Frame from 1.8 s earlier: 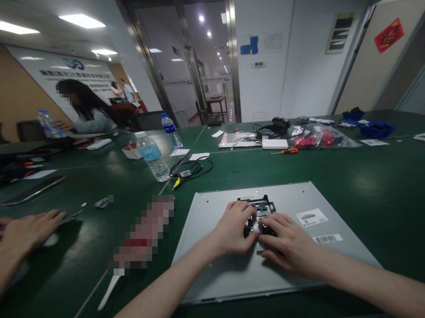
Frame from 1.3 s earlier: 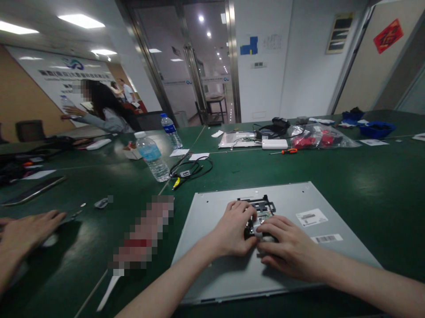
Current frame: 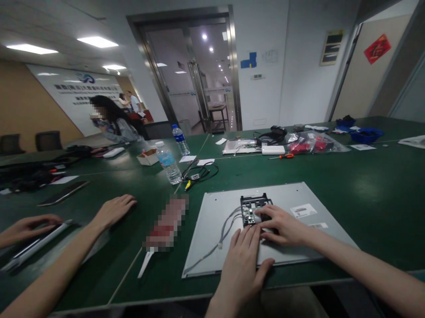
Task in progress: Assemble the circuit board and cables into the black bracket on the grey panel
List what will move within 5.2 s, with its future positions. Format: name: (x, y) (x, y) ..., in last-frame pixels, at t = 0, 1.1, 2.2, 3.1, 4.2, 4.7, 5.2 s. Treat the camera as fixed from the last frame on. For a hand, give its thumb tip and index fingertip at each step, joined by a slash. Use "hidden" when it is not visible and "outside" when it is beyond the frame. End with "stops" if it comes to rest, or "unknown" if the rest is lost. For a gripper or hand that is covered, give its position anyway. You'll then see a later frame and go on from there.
left hand: (271, 263)/(264, 229) (272, 263)/(264, 236) (273, 266)/(265, 238) (274, 265)/(266, 237) (274, 265)/(266, 236) (274, 265)/(266, 237) (274, 263)/(268, 243)
right hand: (265, 237)/(257, 232) (262, 227)/(253, 221) (263, 225)/(254, 217) stops

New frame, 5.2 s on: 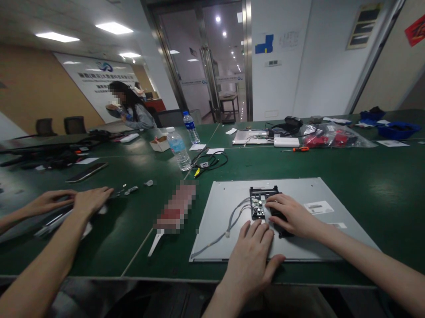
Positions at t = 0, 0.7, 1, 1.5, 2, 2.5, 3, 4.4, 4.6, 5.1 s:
left hand: (286, 257)/(278, 236) (286, 254)/(277, 224) (284, 250)/(276, 225) (283, 251)/(275, 225) (285, 250)/(277, 224) (284, 250)/(277, 223) (282, 249)/(276, 220) (281, 250)/(275, 223) stops

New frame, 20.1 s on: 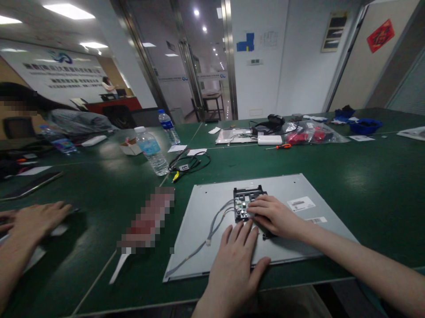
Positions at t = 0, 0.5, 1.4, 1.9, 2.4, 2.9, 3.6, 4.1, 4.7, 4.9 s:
right hand: (256, 218)/(245, 214) (255, 219)/(245, 216) (255, 219)/(246, 216) (255, 219)/(245, 215) (255, 219)/(245, 215) (255, 219)/(245, 215) (258, 218)/(248, 208) (257, 218)/(251, 219) (257, 220)/(251, 222) (257, 225)/(252, 224)

